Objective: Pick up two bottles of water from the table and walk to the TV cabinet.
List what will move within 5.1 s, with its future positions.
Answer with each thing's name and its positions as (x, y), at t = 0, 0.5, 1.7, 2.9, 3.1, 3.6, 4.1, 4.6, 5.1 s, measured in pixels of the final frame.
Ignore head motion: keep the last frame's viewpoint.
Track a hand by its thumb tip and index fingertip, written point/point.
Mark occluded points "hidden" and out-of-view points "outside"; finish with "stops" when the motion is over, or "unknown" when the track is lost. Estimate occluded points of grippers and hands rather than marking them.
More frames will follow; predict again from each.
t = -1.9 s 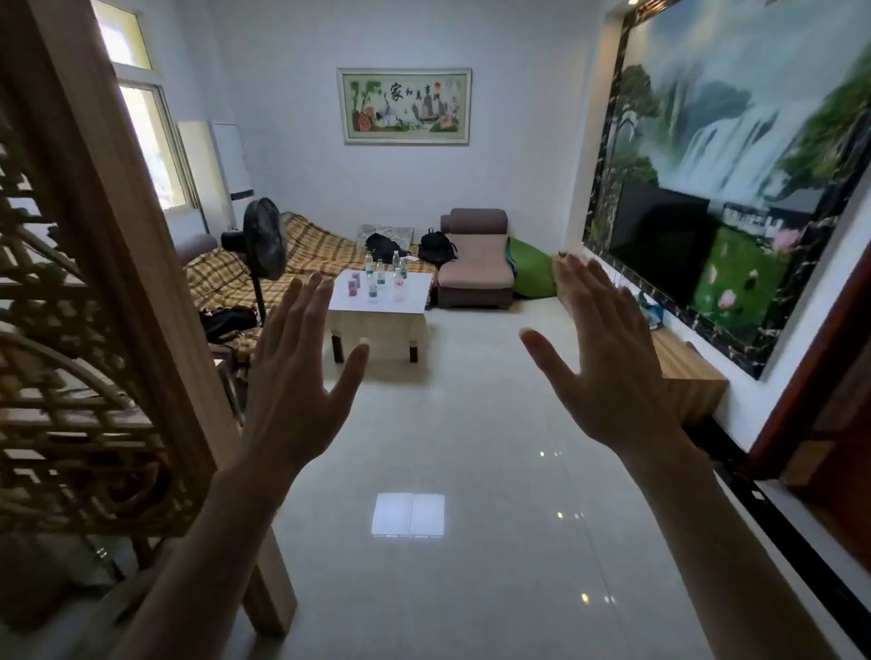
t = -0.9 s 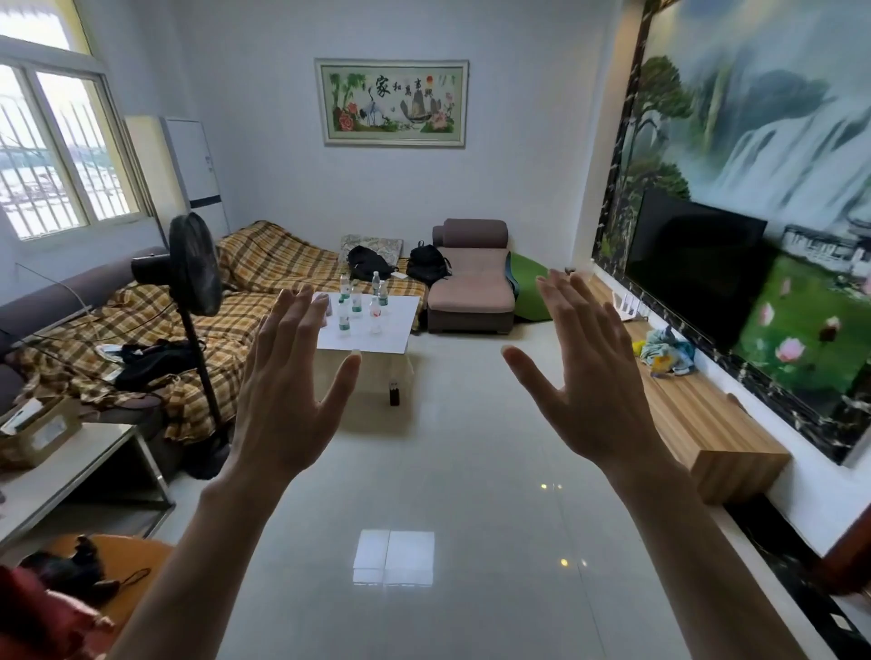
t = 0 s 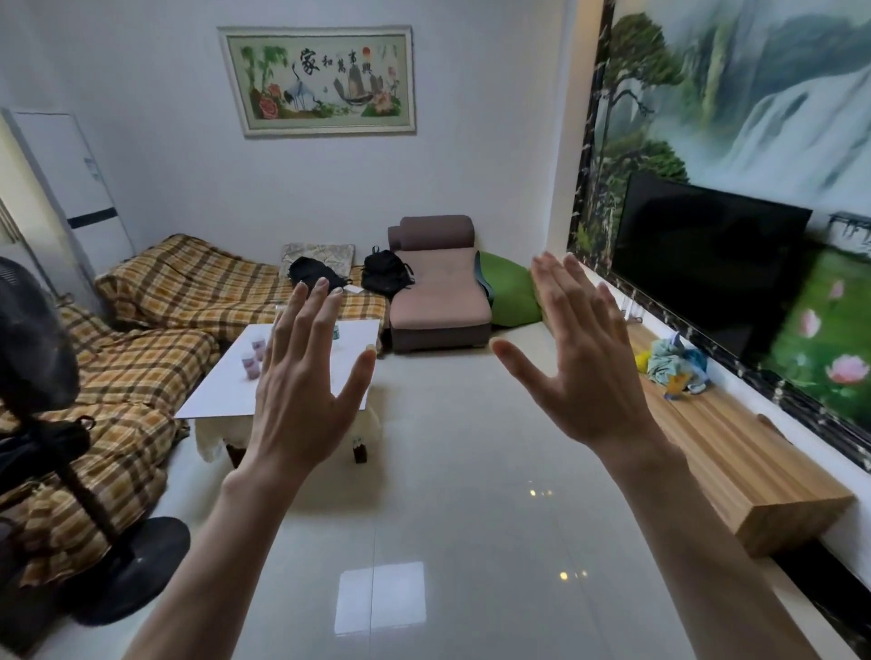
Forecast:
left hand: (366, 348)/(334, 291) (410, 245)/(388, 216) (390, 213)/(381, 199) (366, 204)/(355, 197) (354, 204)/(343, 198) (322, 219)/(308, 215) (316, 237)/(303, 236) (322, 278)/(311, 281) (332, 308)/(327, 312)
right hand: (500, 338)/(539, 260) (484, 236)/(505, 197) (429, 200)/(438, 183) (390, 196)/(390, 184) (375, 198)/(374, 185) (338, 203)/(331, 193) (320, 224)/(310, 216) (321, 260)/(309, 257) (323, 295)/(312, 296)

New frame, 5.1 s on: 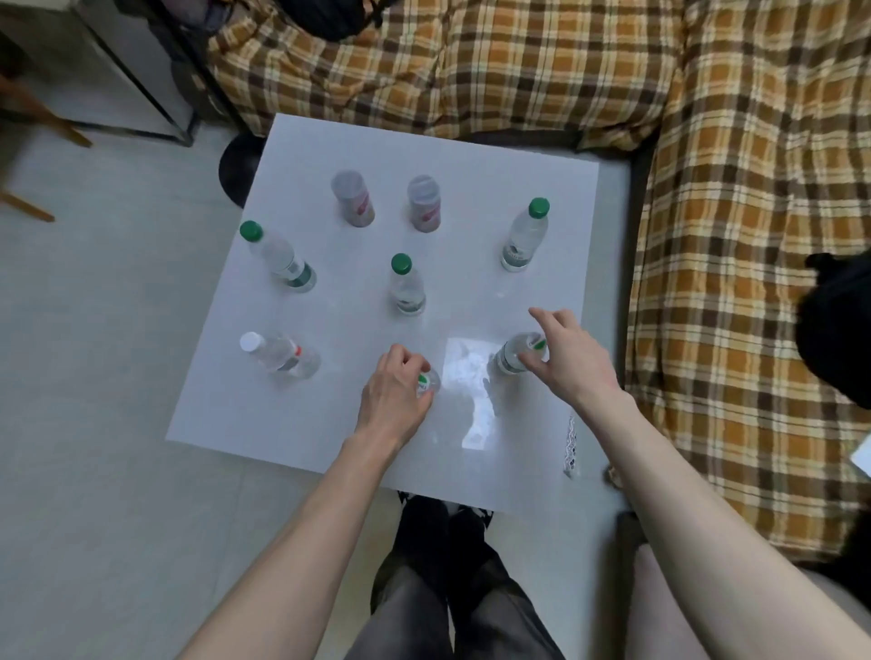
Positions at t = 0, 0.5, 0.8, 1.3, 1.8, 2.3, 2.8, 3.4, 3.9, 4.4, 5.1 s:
water bottle with white-and-green cap: (427, 382) (424, 374) (410, 368) (278, 417) outside outside hidden hidden hidden hidden outside
water bottle with white-and-green cap: (520, 354) (520, 357) (509, 337) (391, 331) outside outside outside hidden hidden hidden outside
left hand: (427, 388)/(422, 371) (412, 376)/(410, 362) (404, 379)/(397, 364) (215, 462)/(183, 447) outside unknown
right hand: (523, 354)/(534, 315) (525, 350)/(538, 345) (512, 334)/(529, 326) (329, 354)/(355, 336) outside unknown

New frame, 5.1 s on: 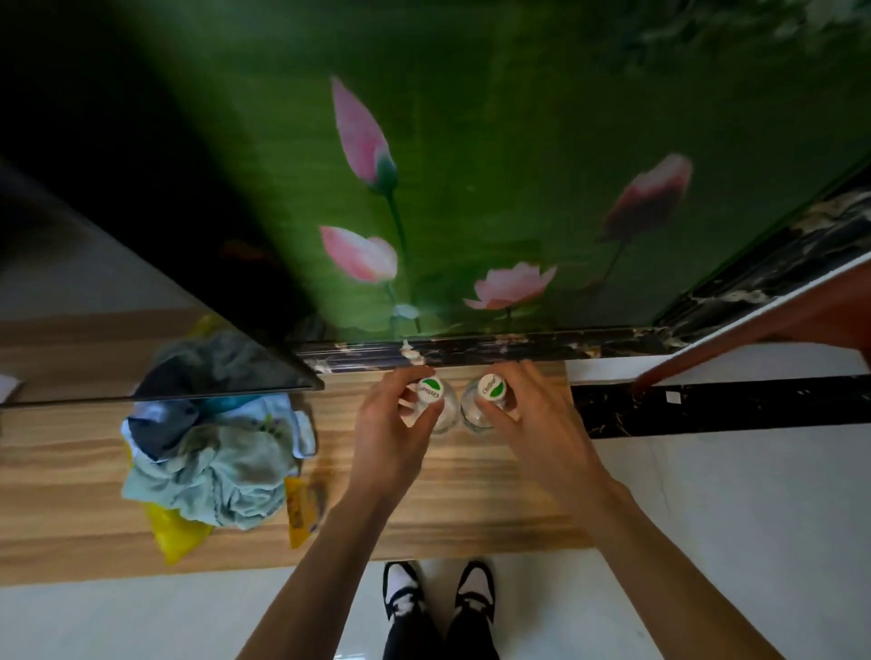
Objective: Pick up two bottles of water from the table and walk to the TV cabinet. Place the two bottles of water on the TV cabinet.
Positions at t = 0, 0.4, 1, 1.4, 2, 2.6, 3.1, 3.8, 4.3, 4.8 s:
water bottle with white-and-green cap: (482, 404) (465, 381) (469, 388) (467, 388) (467, 398) (467, 398) hidden hidden hidden hidden
left hand: (438, 407)/(432, 374) (442, 395)/(439, 369) (445, 384)/(441, 363) (444, 386)/(441, 365) (431, 409)/(412, 360) outside unknown
right hand: (479, 403)/(482, 380) (468, 378)/(471, 362) (472, 383)/(475, 367) (469, 383)/(474, 368) (480, 398)/(500, 341) (276, 647)/(285, 260) unknown

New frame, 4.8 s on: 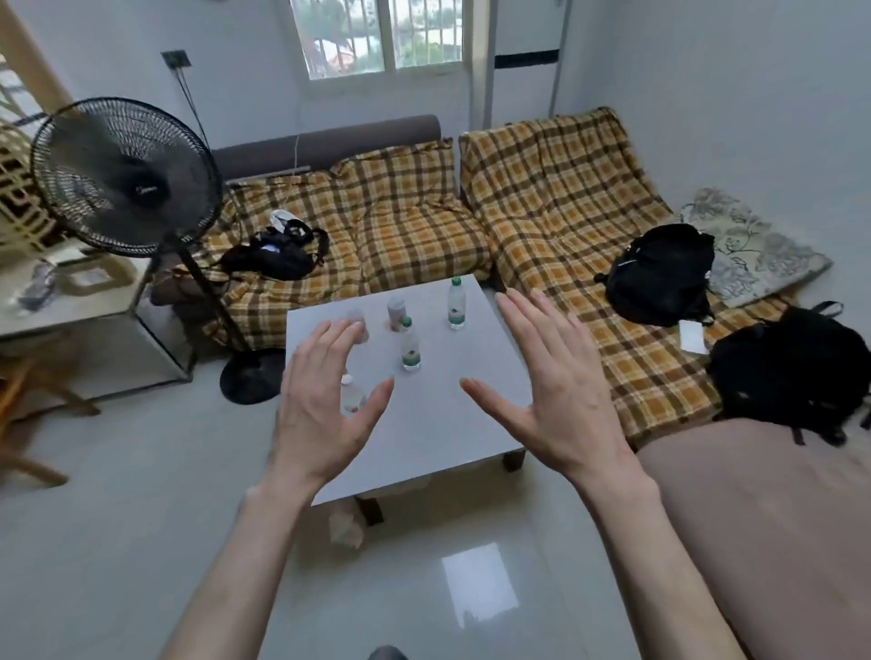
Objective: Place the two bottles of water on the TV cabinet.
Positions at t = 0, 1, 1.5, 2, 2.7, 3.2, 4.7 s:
white-capped bottle with red label: (351, 396) (351, 396) (351, 396) (357, 399) (331, 392) (196, 449) hidden
green-capped water bottle: (410, 346) (410, 346) (410, 346) (407, 346) (371, 345) (242, 388) hidden
left hand: (386, 378)/(355, 325) (342, 322)/(324, 301) (360, 365)/(349, 354) (355, 380)/(351, 376) (325, 376)/(317, 373) (182, 433)/(167, 431) unknown
right hand: (470, 375)/(507, 296) (386, 276)/(398, 245) (395, 304)/(395, 283) (403, 327)/(401, 320) (363, 321)/(364, 317) (225, 362)/(213, 355) unknown

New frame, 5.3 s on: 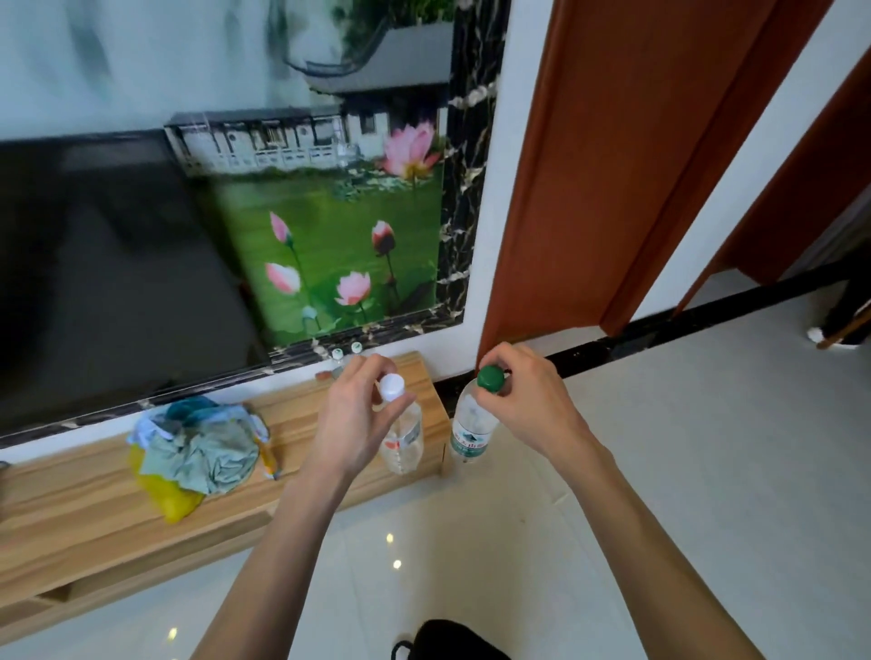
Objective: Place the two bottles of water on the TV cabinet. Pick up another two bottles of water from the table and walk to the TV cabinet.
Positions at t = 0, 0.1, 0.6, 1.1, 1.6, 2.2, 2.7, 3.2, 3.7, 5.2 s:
white-capped bottle with red label: (400, 426) (386, 403) (360, 346) (360, 321) (351, 344) (346, 371) (345, 370) (342, 371) (335, 348) hidden
green-capped water bottle: (476, 415) (456, 393) (398, 331) (386, 314) (370, 335) (362, 364) (360, 364) (361, 364) (352, 340) hidden
left hand: (412, 397)/(394, 384) (398, 377)/(384, 365) (364, 330)/(353, 315) (363, 318)/(355, 308) (355, 348)/(351, 337) (351, 372)/(347, 362) (348, 371)/(344, 362) (348, 375)/(338, 360) (338, 348)/(321, 337) unknown
right hand: (478, 391)/(483, 375) (454, 370)/(461, 355) (395, 314)/(398, 301) (380, 311)/(383, 300) (368, 337)/(368, 328) (360, 368)/(360, 359) (357, 364)/(358, 358) (358, 366)/(358, 350) (348, 341)/(349, 320) outside

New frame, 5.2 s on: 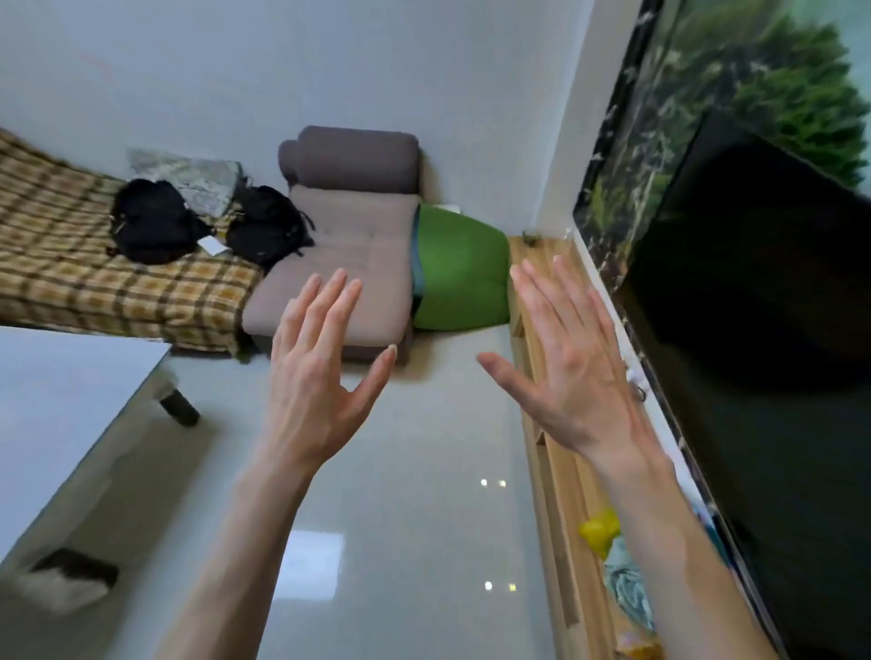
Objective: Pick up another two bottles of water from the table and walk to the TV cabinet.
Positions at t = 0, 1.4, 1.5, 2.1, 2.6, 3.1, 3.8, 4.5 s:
left hand: (386, 345)/(351, 281) outside outside outside outside outside outside outside
right hand: (486, 347)/(521, 269) outside outside outside outside outside outside outside

